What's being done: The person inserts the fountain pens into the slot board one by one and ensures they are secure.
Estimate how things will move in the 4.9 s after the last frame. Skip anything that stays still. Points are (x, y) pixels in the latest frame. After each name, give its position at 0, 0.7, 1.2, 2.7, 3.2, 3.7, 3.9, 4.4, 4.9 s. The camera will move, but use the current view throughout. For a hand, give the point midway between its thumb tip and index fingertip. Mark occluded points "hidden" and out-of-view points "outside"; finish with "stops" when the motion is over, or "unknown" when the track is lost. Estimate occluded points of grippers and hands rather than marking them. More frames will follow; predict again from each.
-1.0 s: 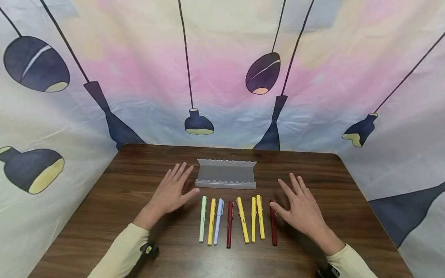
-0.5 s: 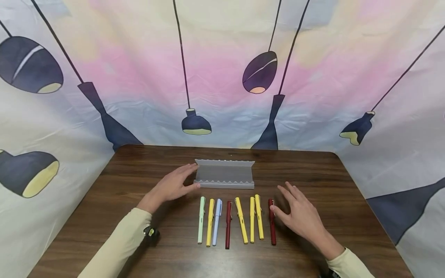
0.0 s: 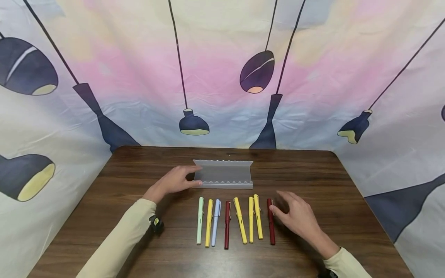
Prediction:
dark red fountain pen: (271, 222) (271, 222) (271, 221) (277, 206) (274, 194) (267, 181) (264, 176) (257, 171) (253, 164)
right hand: (269, 200) (266, 204) (264, 206) (269, 188) (265, 178) (260, 166) (257, 161) (251, 155) (248, 152)

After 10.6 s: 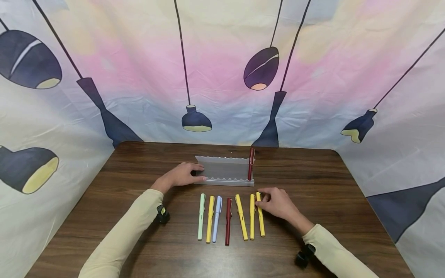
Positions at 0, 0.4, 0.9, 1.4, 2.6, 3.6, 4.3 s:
yellow fountain pen: (261, 214) (263, 214) (263, 213) (265, 210) (258, 189) (249, 168) (246, 162)
right hand: (252, 199) (252, 198) (255, 198) (256, 194) (252, 173) (243, 154) (241, 149)

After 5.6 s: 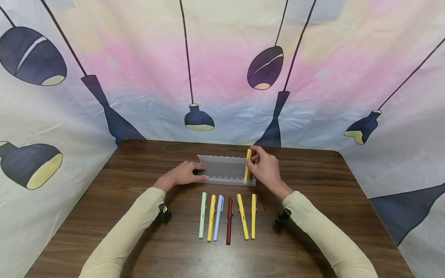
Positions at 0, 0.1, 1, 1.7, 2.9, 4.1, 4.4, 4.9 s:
right hand: (242, 154) (243, 154) (244, 153) (253, 173) (248, 199) stops

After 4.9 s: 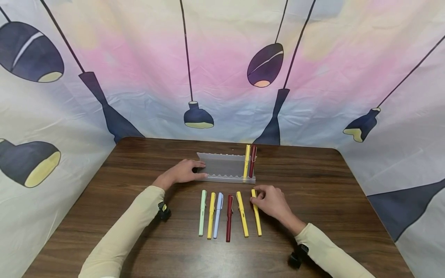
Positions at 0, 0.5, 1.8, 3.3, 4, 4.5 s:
yellow fountain pen: (257, 212) (259, 202) (249, 174) (241, 160) stops
right hand: (247, 195) (249, 184) (241, 157) (236, 146) (234, 151) (234, 150)

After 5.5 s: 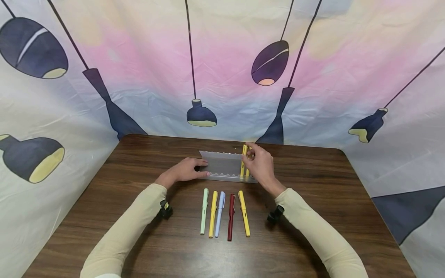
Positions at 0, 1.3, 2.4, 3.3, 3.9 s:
right hand: (238, 149) (245, 173) (234, 195) stops

